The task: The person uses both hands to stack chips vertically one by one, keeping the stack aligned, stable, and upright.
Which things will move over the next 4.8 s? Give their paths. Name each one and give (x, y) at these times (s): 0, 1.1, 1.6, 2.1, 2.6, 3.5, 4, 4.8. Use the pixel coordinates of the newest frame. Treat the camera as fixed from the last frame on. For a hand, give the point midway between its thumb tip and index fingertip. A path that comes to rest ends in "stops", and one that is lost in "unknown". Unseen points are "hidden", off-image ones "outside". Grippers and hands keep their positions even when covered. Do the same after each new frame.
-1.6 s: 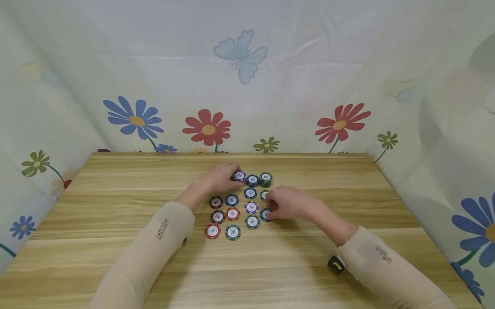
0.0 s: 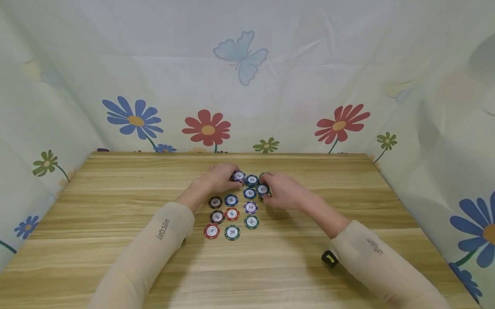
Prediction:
blue poker chip: (263, 189) (252, 179) stops
green poker chip: (264, 197) (264, 197) (264, 197) (264, 197) (265, 196) (270, 198) (271, 198) (274, 194)
right hand: (267, 190) (257, 179) (256, 179) (258, 179) (269, 191) (274, 195) (274, 198) (278, 196)

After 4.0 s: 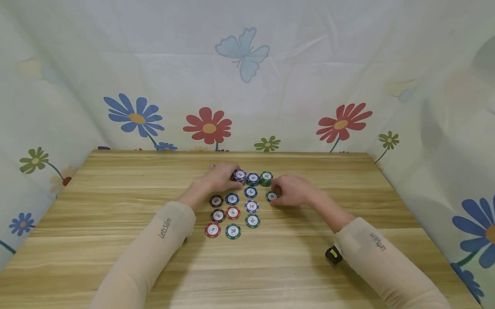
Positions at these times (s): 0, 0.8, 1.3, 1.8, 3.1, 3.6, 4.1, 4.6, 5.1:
green poker chip: (272, 197) (276, 192) (275, 177) (267, 175) stops
green poker chip: (252, 221) (252, 221) (252, 221) (252, 221) (252, 221) (252, 221) (252, 221) (255, 221) (262, 217)
right hand: (275, 197) (279, 195) (277, 178) (270, 176) (266, 176) (265, 175) (263, 200) (263, 211) (270, 210)

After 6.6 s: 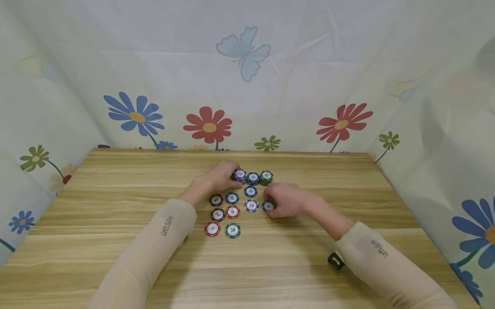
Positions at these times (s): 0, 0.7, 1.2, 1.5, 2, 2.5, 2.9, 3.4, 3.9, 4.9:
green poker chip: (268, 206) (269, 190) (271, 179) (270, 177) (267, 174) stops
right hand: (270, 205) (270, 191) (272, 181) (271, 178) (268, 175) (268, 175) (268, 174) (265, 181) (261, 201) (260, 204)

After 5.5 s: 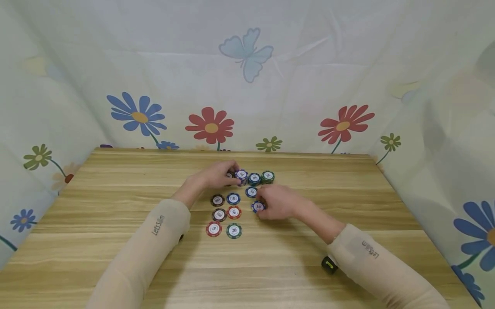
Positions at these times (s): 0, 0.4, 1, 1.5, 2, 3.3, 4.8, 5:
purple poker chip: (258, 206) (257, 190) (253, 177) (247, 174) (245, 172) (241, 174) (245, 173) (245, 173)
right hand: (261, 206) (259, 191) (256, 179) (251, 176) (251, 174) (249, 175) (260, 194) (263, 194)

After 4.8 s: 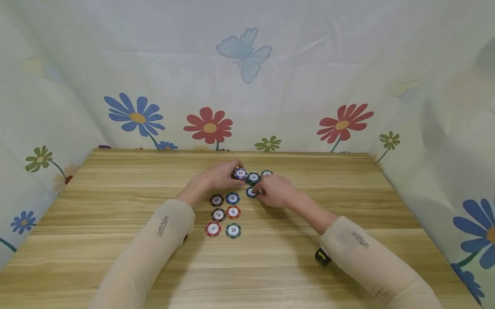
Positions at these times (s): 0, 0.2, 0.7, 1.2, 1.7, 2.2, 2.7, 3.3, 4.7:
blue poker chip: (252, 192) (256, 194) (258, 194) (260, 196) (262, 183) (262, 178) (259, 175) (256, 176) (254, 177)
right hand: (259, 193) (262, 194) (263, 196) (265, 197) (266, 185) (265, 180) (264, 177) stops

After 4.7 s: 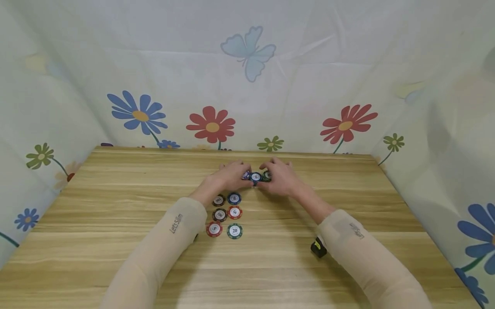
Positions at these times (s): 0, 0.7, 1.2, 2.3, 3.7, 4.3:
green poker chip: (235, 231) (235, 231) (235, 231) (235, 231) (252, 192) (255, 182)
left hand: (256, 178) (257, 175) (251, 207) (238, 231) (257, 193) (260, 183)
right hand: (262, 176) (271, 176) stops

